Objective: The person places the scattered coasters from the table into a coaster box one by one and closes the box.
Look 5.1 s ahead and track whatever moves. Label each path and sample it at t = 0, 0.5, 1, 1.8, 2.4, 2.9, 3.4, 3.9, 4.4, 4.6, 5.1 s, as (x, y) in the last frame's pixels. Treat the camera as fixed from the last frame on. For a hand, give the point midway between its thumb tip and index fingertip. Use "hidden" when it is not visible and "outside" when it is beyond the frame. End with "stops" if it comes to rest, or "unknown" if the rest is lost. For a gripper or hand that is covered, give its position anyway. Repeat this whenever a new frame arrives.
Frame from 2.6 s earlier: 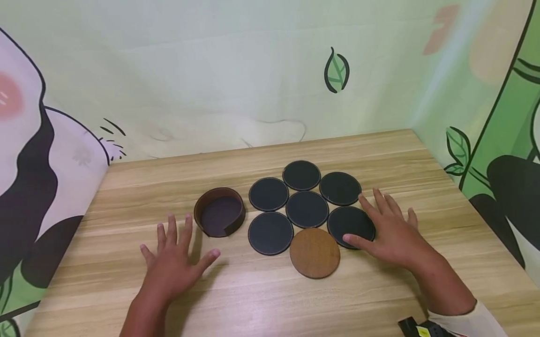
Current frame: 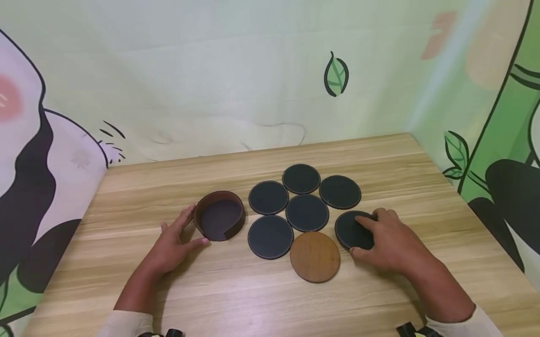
black round coaster: (359, 231) (356, 228) (342, 229) (307, 207) (263, 201) (240, 197) (220, 206) (218, 210) (218, 217) stops
right hand: (345, 229) (342, 224) (329, 226) (299, 208) (258, 202) (235, 197) (217, 204) (216, 210) (215, 212) (216, 212) (225, 206)

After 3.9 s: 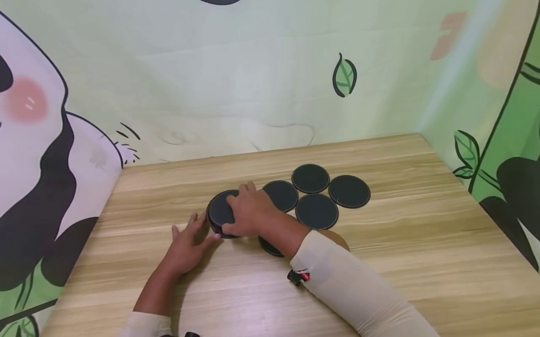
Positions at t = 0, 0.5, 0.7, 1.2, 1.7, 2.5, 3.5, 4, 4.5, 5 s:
right hand: (227, 209) (226, 211) (228, 211) (237, 204) (277, 181) (315, 173) (332, 192) (332, 191) (333, 188) (331, 185)

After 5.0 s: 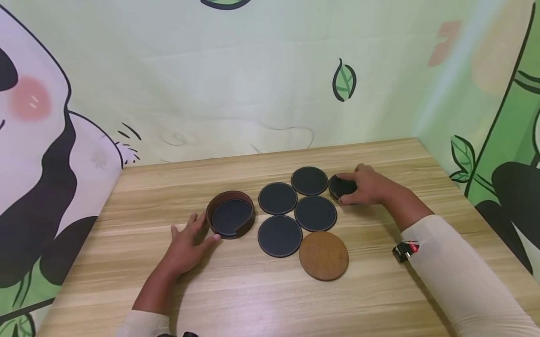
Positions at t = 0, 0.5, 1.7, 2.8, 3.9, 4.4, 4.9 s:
black round coaster: (348, 189) (335, 181) (289, 183) (251, 197) (229, 210) (228, 211) (231, 216)
right hand: (330, 187) (319, 182) (277, 185) (241, 198) (222, 210) (221, 210) (226, 207)

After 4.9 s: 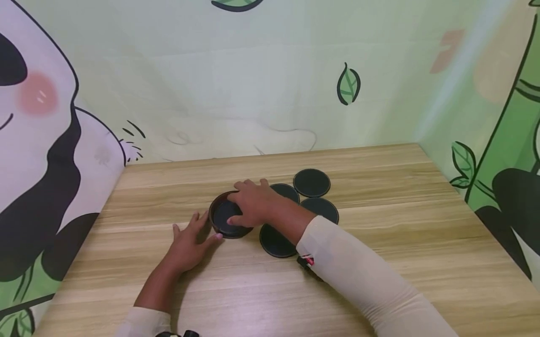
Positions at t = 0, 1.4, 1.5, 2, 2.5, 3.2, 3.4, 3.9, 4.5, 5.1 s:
right hand: (229, 206) (283, 177) (286, 177) (294, 181) (297, 183) (297, 183) (297, 183) (298, 182) (298, 180) (292, 174)

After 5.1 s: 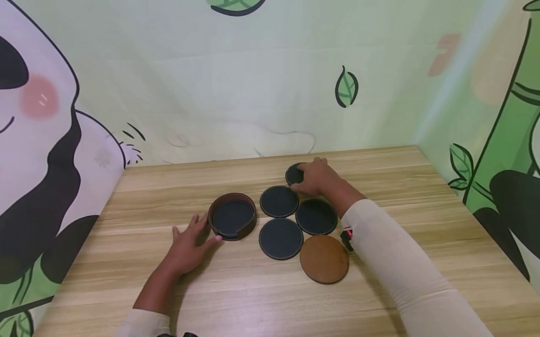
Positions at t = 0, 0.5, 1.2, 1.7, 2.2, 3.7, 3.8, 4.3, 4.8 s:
black round coaster: (304, 177) (287, 180) (262, 186) (247, 196) (235, 205) (232, 216) stops
right hand: (291, 176) (276, 180) (253, 187) (240, 197) (229, 206) (226, 209) (226, 207) (226, 198) (242, 204)

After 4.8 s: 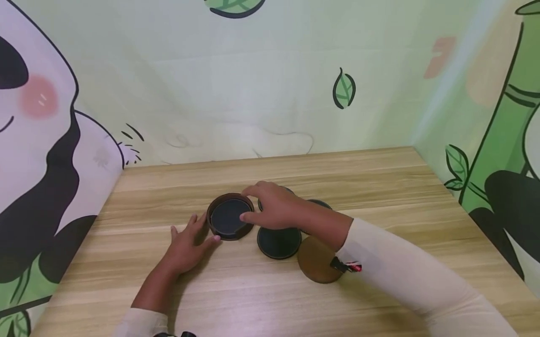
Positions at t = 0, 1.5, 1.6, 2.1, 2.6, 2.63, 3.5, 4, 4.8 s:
black round coaster: (317, 206) (317, 206) (317, 206) (312, 216) (311, 217) (311, 217) (313, 213) (297, 208) (266, 204)
right hand: (241, 204) (294, 210) (296, 211) (296, 218) (296, 217) (296, 217) (299, 211) (286, 204) (261, 200)

